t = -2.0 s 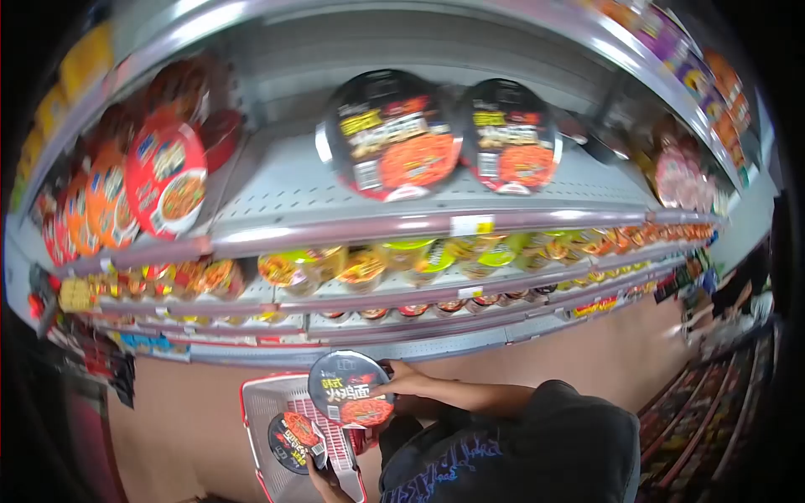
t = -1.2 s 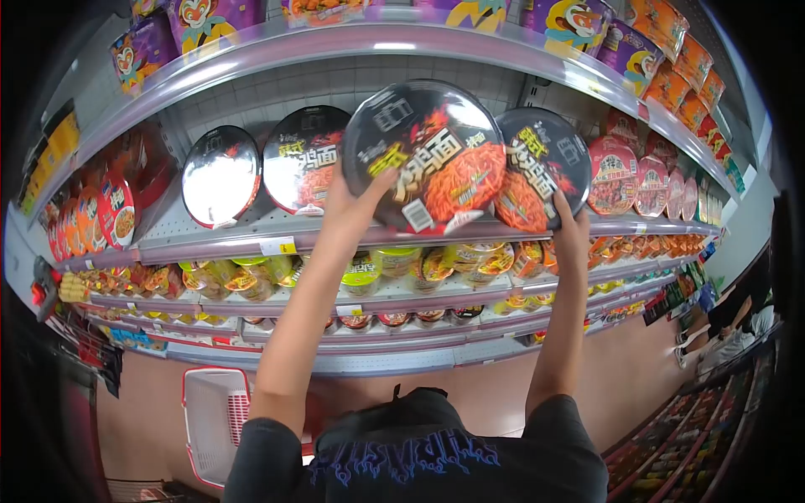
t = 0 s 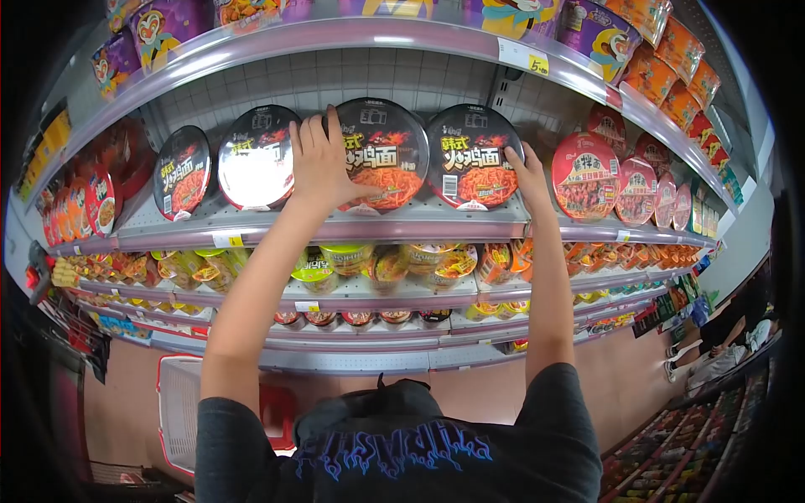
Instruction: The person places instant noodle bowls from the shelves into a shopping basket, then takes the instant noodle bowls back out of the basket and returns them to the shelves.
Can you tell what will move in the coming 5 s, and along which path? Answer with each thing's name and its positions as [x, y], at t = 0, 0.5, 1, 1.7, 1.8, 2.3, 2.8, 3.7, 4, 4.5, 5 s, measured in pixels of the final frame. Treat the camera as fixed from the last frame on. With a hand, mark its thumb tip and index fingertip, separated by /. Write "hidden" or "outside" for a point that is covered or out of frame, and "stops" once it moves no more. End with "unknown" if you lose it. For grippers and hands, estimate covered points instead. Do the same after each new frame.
white shopping basket with red rim: [191, 412] [191, 412] [191, 412] [191, 412] [191, 412] [191, 412] [191, 412] [191, 412] [195, 417] [209, 413] [205, 416]
right hand: [508, 147]/[506, 143] [513, 165]/[511, 156] [511, 168]/[515, 159] [518, 163]/[511, 160] [520, 163]/[514, 159] [514, 170]/[514, 161] [514, 168]/[532, 156] [407, 335]/[432, 307] [342, 377]/[356, 350] [299, 452]/[282, 429] [286, 464]/[272, 444]

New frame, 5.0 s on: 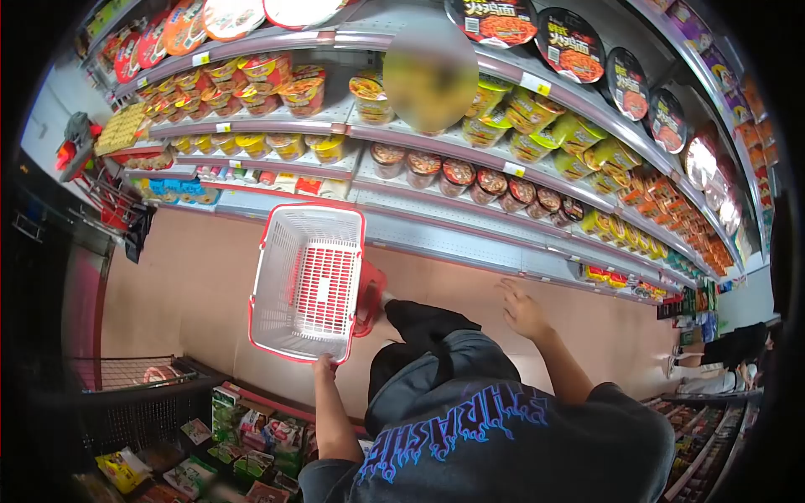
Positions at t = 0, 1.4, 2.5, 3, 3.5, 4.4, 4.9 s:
white shopping basket with red rim: [308, 283] [409, 280] [326, 320] [405, 298] [488, 278] [490, 252] [482, 253]
left hand: [330, 353]/[326, 351] [376, 348]/[369, 336] [318, 401]/[312, 389] [378, 386]/[368, 369] [422, 319]/[415, 303] [432, 269]/[434, 261] [425, 263]/[423, 259]
right hand: [506, 313]/[499, 288] [532, 397]/[537, 391] [521, 432]/[524, 423] [554, 379]/[557, 370] [548, 264]/[538, 267] [549, 264]/[550, 248] [542, 256]/[541, 254]

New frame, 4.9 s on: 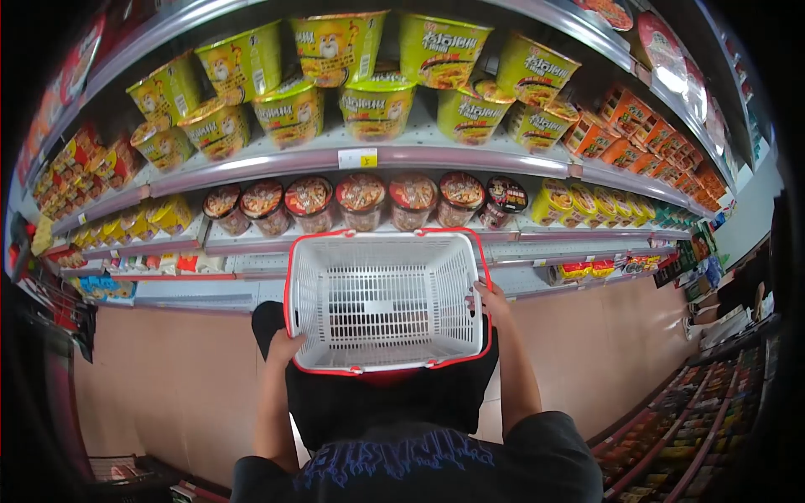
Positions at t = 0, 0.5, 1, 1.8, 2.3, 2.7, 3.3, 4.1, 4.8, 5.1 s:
green instant noodle cup: [537, 69] [537, 69] [539, 70] [400, 252] [348, 278] [331, 294] [338, 304] [344, 310] [340, 328] [340, 323]
green instant noodle cup: [443, 50] [443, 50] [443, 50] [443, 50] [443, 50] [440, 49] [423, 233] [393, 299] [398, 320] [398, 324]
left hand: [302, 337]/[302, 331] [300, 340]/[285, 336] [343, 291]/[325, 265] [405, 311]/[342, 222] [353, 307]/[319, 266] [334, 321]/[302, 283] [346, 323]/[316, 292] [361, 327]/[326, 297] [340, 346]/[320, 307] [347, 313]/[331, 277]
right hand: [476, 282]/[476, 278] [501, 260]/[509, 248] [527, 70]/[596, 61] [390, 302]/[450, 247] [408, 170]/[471, 103] [433, 40]/[475, 24] [423, 271]/[461, 230] [388, 324]/[413, 294] [396, 340]/[418, 297] [410, 270]/[424, 239]

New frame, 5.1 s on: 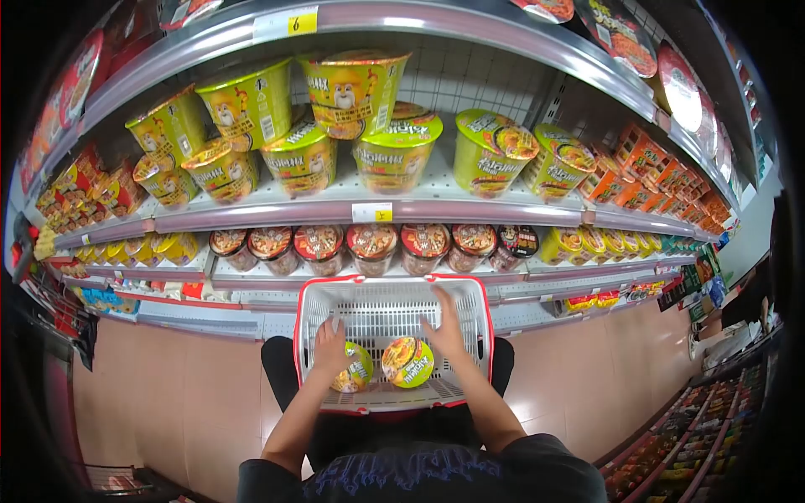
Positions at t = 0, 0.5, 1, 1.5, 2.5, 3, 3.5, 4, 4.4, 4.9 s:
green instant noodle cup: [492, 152] [492, 152] [503, 140] [422, 279] [344, 318] stops
green instant noodle cup: [558, 162] [560, 164] [572, 152] [518, 268] [408, 317] [399, 319] stops
green instant noodle cup: [249, 104] [249, 104] [249, 104] [249, 104] [249, 104] [249, 104] [249, 104] [249, 104] [244, 104] [237, 116]
green instant noodle cup: [353, 93] [353, 93] [353, 93] [353, 93] [353, 93] [353, 93] [353, 93] [353, 93] [356, 89] [383, 93]
left hand: [357, 357]/[341, 321] [508, 198]/[472, 130] [519, 178]/[486, 127] [425, 326]/[387, 268] [357, 342]/[325, 324] [352, 345]/[331, 337] [354, 341]/[328, 332] [304, 186]/[263, 162] [266, 104]/[186, 99] [278, 159]/[187, 138]
right hand: [421, 319]/[436, 289] [559, 170]/[607, 155] [563, 172]/[603, 163] [500, 310]/[550, 270] [397, 342]/[425, 322] [402, 346]/[416, 330] [398, 342]/[413, 321] [397, 177]/[461, 129] [326, 109]/[418, 42] [348, 157]/[452, 80]

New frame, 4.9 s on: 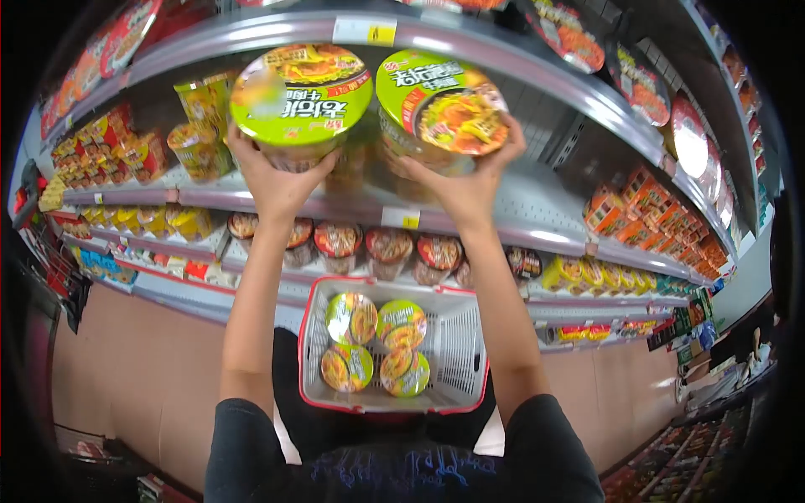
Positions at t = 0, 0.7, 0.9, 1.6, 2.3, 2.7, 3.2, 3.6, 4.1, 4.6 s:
green instant noodle cup: [302, 103] [351, 348] [352, 349] [345, 374] stops
green instant noodle cup: [440, 111] [413, 356] [411, 358] [412, 381] stops
green instant noodle cup: [341, 156] [341, 156] [341, 156] [341, 156] [347, 149] [361, 118] [334, 274] [350, 317] [346, 315] [342, 317]
green instant noodle cup: [429, 164] [429, 164] [429, 164] [429, 164] [426, 156] [466, 135] [449, 292] [410, 319] [401, 322] [402, 319]
left hand: [336, 150]/[250, 111] [361, 378]/[329, 338] [363, 380]/[330, 342] [335, 330]/[323, 302] [362, 156]/[339, 90] [374, 156]/[340, 69] [344, 315]/[306, 229] [364, 344]/[341, 287] [362, 340]/[329, 284] [211, 126]/[166, 110]
right hand: [405, 161]/[504, 111] [406, 381]/[442, 350] [406, 382]/[437, 354] [430, 336]/[445, 313] [411, 160]/[472, 113] [444, 167]/[518, 117] [445, 329]/[486, 266] [397, 346]/[430, 299] [391, 347]/[417, 298] [257, 170]/[291, 94]

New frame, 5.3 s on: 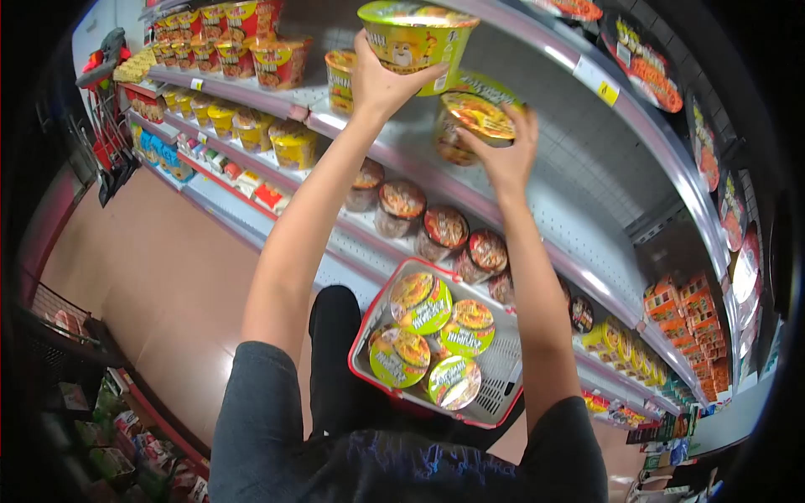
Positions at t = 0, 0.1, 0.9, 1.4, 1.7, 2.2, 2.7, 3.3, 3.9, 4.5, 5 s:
green instant noodle cup: [416, 44] [427, 68] [494, 335] [448, 338] [450, 342] [506, 377] [515, 365] [495, 369] [495, 369] [495, 369] hidden
green instant noodle cup: [475, 124] [497, 147] [531, 358] [503, 352] [500, 353] [535, 345] hidden hidden hidden hidden hidden
green instant noodle cup: [341, 82] [341, 82] [341, 82] [341, 82] [341, 82] [341, 82] [341, 82] [341, 82] [364, 82] [488, 176] [536, 350]
left hand: [438, 68]/[377, 31] [454, 97]/[391, 49] [485, 366]/[480, 316] [449, 375]/[436, 334] [450, 379]/[439, 338] [487, 402]/[500, 354] [495, 384]/[512, 341] [451, 280]/[451, 250] [330, 54]/[343, 60] [433, 206]/[434, 167] [525, 353]/[517, 338]
right hand: [461, 133]/[505, 107] [482, 166]/[527, 135] [508, 375]/[543, 360] [481, 364]/[506, 352] [482, 369]/[497, 350] [507, 401]/[545, 358] [509, 376]/[547, 358] [528, 328]/[570, 314] [378, 99]/[406, 91] [515, 229]/[524, 193] [541, 375]/[556, 356]

